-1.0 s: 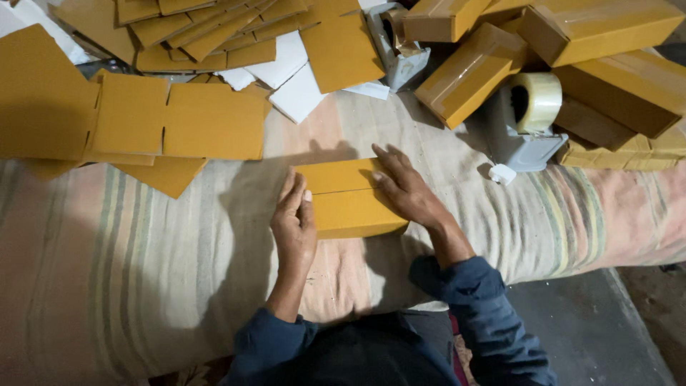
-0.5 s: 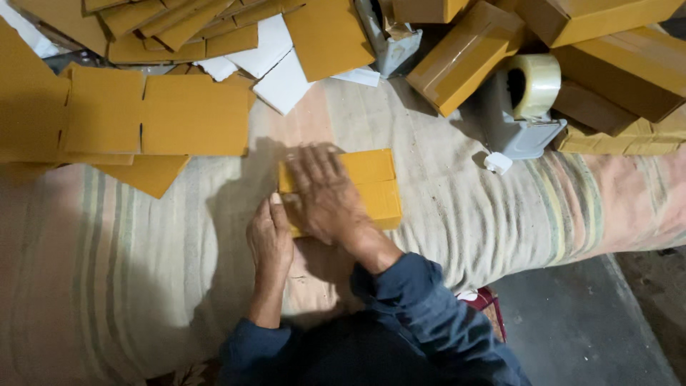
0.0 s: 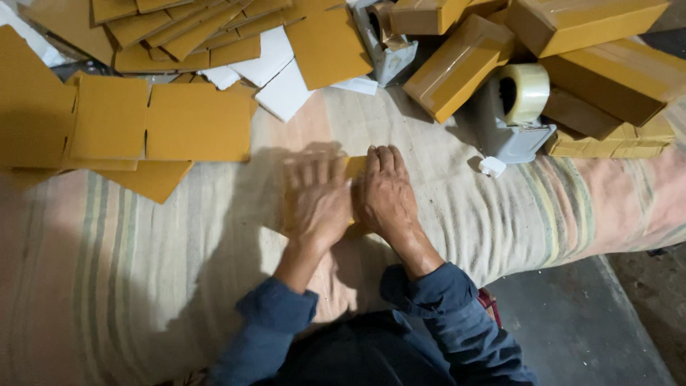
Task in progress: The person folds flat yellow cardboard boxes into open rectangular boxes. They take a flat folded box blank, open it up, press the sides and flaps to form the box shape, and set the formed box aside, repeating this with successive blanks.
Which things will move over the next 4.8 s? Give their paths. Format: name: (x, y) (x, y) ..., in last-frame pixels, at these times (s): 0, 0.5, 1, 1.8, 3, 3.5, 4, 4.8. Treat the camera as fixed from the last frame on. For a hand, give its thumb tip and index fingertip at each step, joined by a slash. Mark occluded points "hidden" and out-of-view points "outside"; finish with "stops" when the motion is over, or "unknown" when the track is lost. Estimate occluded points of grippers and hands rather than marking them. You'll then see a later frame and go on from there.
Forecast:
left hand: (343, 183)/(334, 156) (315, 157)/(305, 163) (339, 161)/(333, 158) (323, 170)/(316, 165) (320, 168)/(315, 161) (328, 177)/(323, 151) (323, 241)/(312, 182) (329, 230)/(320, 181)
right hand: (363, 179)/(375, 148) (373, 182)/(372, 151) (374, 185)/(374, 151) (367, 179)/(366, 154) (327, 166)/(338, 166) (332, 232)/(340, 161) (355, 239)/(356, 162) (336, 231)/(341, 173)

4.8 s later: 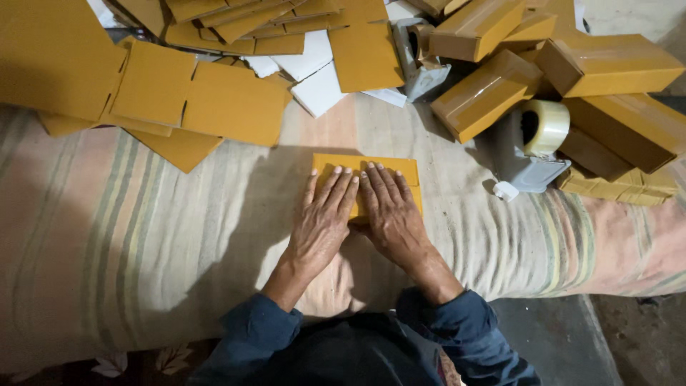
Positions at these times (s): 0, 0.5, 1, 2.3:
left hand: (347, 225)/(349, 177) (358, 169)/(345, 155) (357, 170)/(340, 166) (349, 171)/(336, 167)
right hand: (354, 226)/(369, 173) (365, 175)/(381, 152) (383, 173)/(387, 159) (380, 173)/(388, 161)

